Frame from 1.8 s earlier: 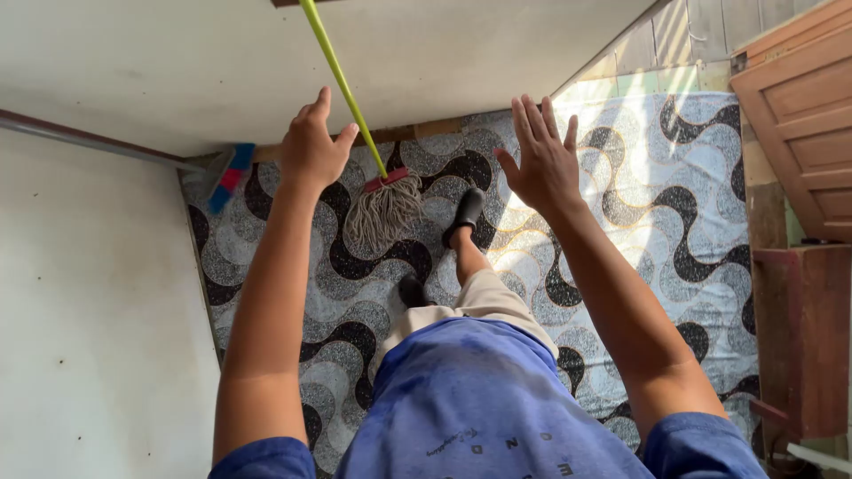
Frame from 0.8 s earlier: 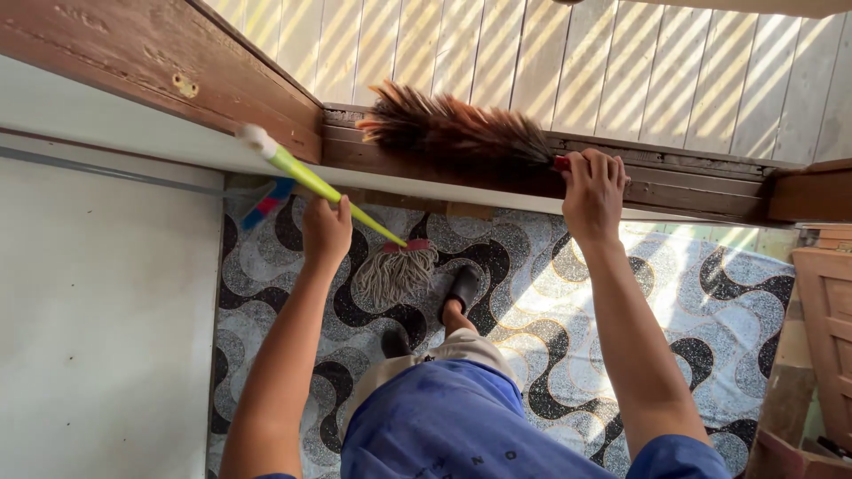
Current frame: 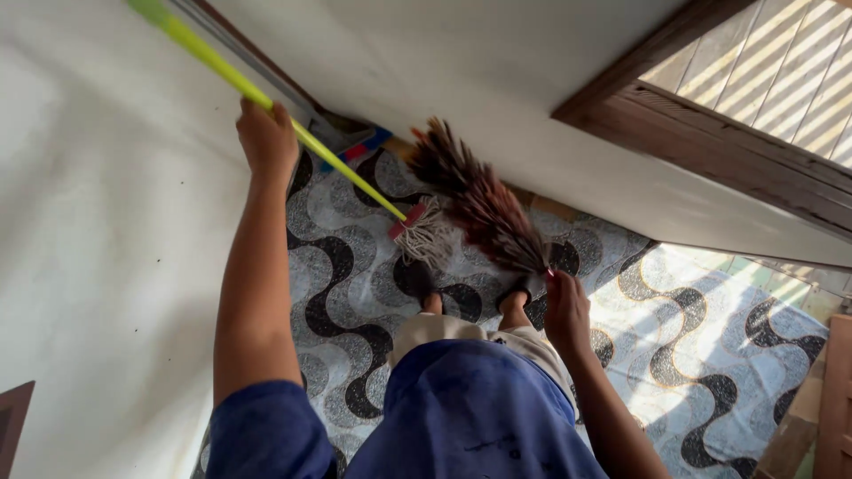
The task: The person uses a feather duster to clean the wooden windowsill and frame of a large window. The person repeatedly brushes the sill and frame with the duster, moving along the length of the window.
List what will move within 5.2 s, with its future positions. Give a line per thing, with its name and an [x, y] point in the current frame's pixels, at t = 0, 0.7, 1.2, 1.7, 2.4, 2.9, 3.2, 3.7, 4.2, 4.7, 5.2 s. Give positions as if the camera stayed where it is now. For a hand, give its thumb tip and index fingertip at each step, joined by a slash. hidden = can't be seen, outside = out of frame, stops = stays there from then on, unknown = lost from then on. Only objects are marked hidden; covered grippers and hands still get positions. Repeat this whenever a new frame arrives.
string mop with yellow-green handle: [326, 156] [323, 138] [321, 143] [335, 155] stops
brown feather duster with red handle: [490, 213] [454, 203] [488, 207] [633, 236] [748, 195] [777, 184] [768, 179] [756, 187] [706, 174] [715, 136] outside
left hand: [272, 103]/[263, 102] [220, 34]/[219, 41] [225, 50]/[218, 43] [421, 186]/[410, 159] [643, 319]/[648, 291] [654, 287]/[658, 264] [644, 259]/[655, 238] [687, 253]/[696, 230] [727, 259]/[729, 236] [685, 247]/[688, 224] [688, 240]/[701, 218]
right hand: [549, 280]/[551, 272] [506, 280]/[509, 271] [528, 292]/[533, 282] [603, 329]/[607, 324] [754, 279]/[750, 265] [766, 266]/[761, 257] [754, 260]/[757, 251] [797, 265]/[800, 252] [778, 232]/[777, 209] [782, 184]/[783, 163] outside

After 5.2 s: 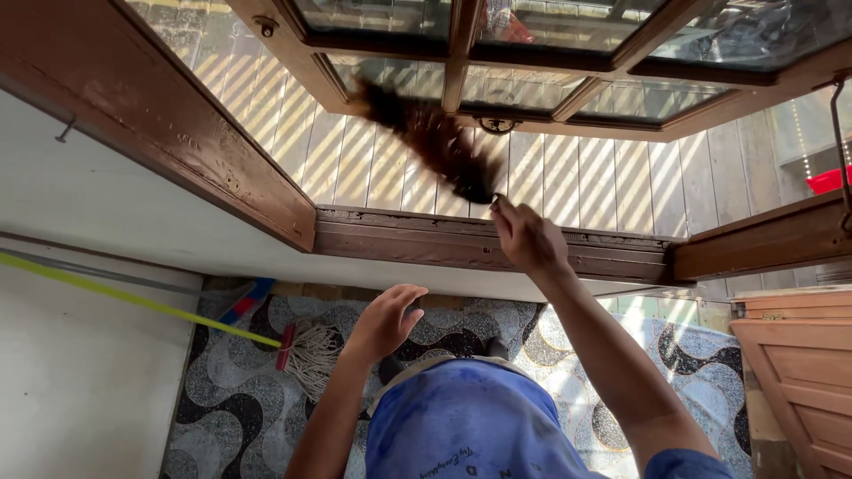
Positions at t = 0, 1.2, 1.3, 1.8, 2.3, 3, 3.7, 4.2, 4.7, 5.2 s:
brown feather duster with red handle: [442, 149] [438, 132] [446, 143] [400, 232] [438, 248] [516, 229] [604, 263] [450, 244] [426, 234] [403, 243]
left hand: [418, 314]/[425, 293] [434, 322]/[435, 301] [431, 324]/[432, 306] [413, 327]/[411, 306] [425, 322]/[426, 302] [441, 316]/[445, 296] [457, 313]/[464, 294] [438, 314]/[443, 296] [415, 328]/[411, 309] [430, 324]/[423, 317]
right hand: [493, 216]/[496, 199] [511, 189]/[510, 169] [506, 181]/[504, 164] [467, 259]/[462, 241] [503, 286]/[504, 266] [539, 291]/[545, 278] [598, 333]/[592, 332] [477, 308]/[481, 305] [458, 294]/[460, 295] [444, 304]/[441, 307]

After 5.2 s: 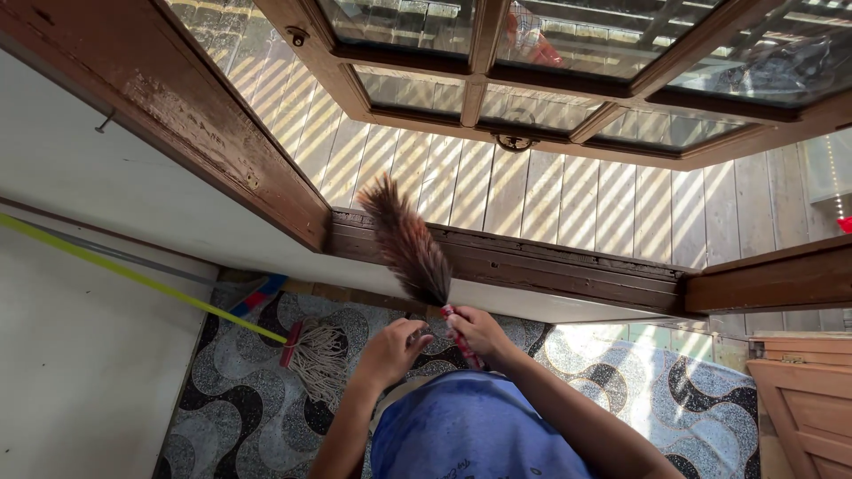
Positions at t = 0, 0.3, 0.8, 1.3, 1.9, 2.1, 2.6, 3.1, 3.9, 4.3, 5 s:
brown feather duster with red handle: [413, 253] [401, 249] [290, 204] [328, 250] [377, 258] [381, 256] [459, 254] [570, 272] [591, 215] [544, 197] [438, 240]
left hand: [432, 336]/[426, 328] [435, 335]/[430, 338] [312, 339]/[288, 315] [330, 341]/[314, 319] [371, 348]/[363, 320] [377, 344]/[369, 316] [426, 333]/[429, 306] [507, 326]/[520, 305] [502, 264]/[511, 240] [478, 260]/[481, 237] [462, 344]/[456, 322]
right hand: [448, 317]/[445, 320] [423, 315]/[420, 314] [451, 301]/[449, 291] [469, 306]/[465, 297] [479, 312]/[476, 306] [488, 307]/[481, 306] [537, 290]/[553, 265] [597, 319]/[621, 301] [610, 326]/[634, 310] [595, 319]/[612, 302] [478, 314]/[484, 303]

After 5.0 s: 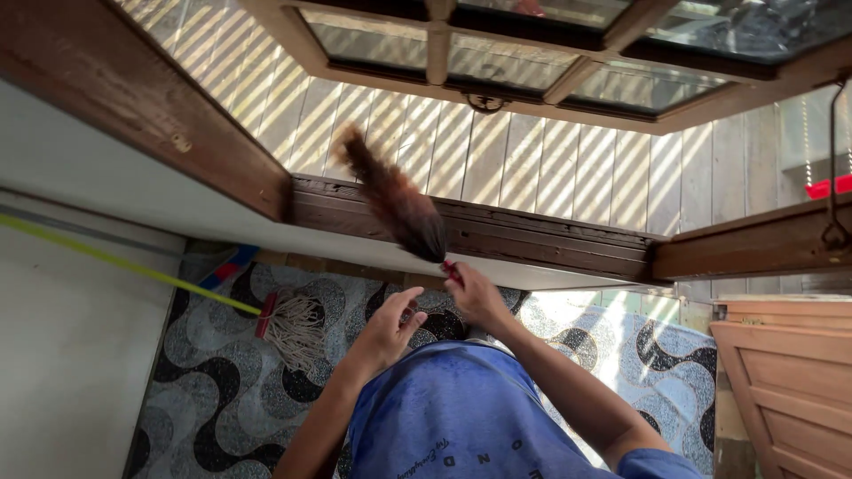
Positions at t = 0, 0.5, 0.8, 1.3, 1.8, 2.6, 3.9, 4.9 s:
brown feather duster with red handle: [403, 208] [409, 207] [422, 209] [394, 228] [421, 221] [460, 50] outside outside
left hand: [424, 313]/[420, 291] [383, 325]/[380, 302] [391, 322]/[388, 300] [392, 317]/[391, 295] [393, 315]/[394, 295] [408, 307]/[412, 286] [413, 306]/[415, 282] [436, 286]/[440, 265]
right hand: [445, 283]/[451, 271] [463, 255]/[472, 251] [469, 263]/[479, 264] [457, 280]/[463, 273] [470, 276]/[478, 273] [555, 118]/[563, 114] [542, 83]/[537, 63] [668, 48]/[668, 31]

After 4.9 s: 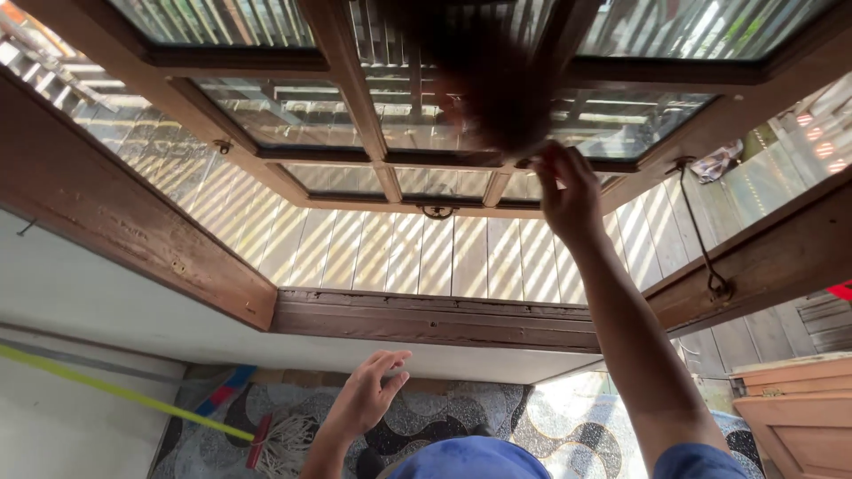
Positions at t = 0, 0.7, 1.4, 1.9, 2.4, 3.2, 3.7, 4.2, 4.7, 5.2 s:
brown feather duster with red handle: [490, 73] [688, 103] [543, 252] [538, 291] [498, 302] [490, 331] [408, 316] [371, 309] [375, 303] [408, 328]
left hand: [405, 376]/[409, 355] [394, 374]/[399, 353] [410, 380]/[416, 361] [426, 374]/[434, 357] [403, 373]/[411, 357] [408, 392]/[417, 378] [373, 398]/[374, 383] [340, 420]/[341, 404] [348, 411]/[353, 391] [365, 407]/[371, 388]
right hand: [540, 162]/[536, 151] [591, 186]/[591, 201] [569, 339]/[576, 330] [561, 371]/[560, 368] [531, 374]/[541, 369] [515, 412]/[519, 394] [448, 362]/[452, 346] [411, 344]/[419, 332] [423, 353]/[429, 337] [467, 374]/[470, 363]

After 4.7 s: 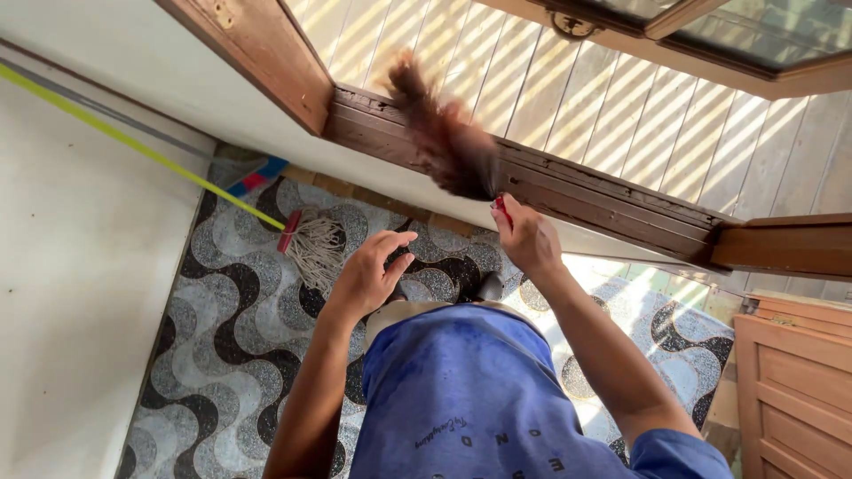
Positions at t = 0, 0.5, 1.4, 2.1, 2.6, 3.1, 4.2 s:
brown feather duster with red handle: [450, 140] [483, 181] [418, 152] [495, 167] [458, 159] [459, 172] [468, 177]
left hand: [409, 257]/[417, 238] [427, 258]/[436, 239] [420, 232]/[427, 215] [417, 230]/[424, 214] [428, 235]/[433, 220] [414, 240]/[421, 224] [431, 237]/[439, 222]
right hand: [492, 212]/[501, 196] [537, 249]/[540, 237] [477, 213]/[482, 198] [534, 243]/[540, 228] [508, 221]/[516, 204] [518, 230]/[523, 212] [527, 240]/[535, 222]

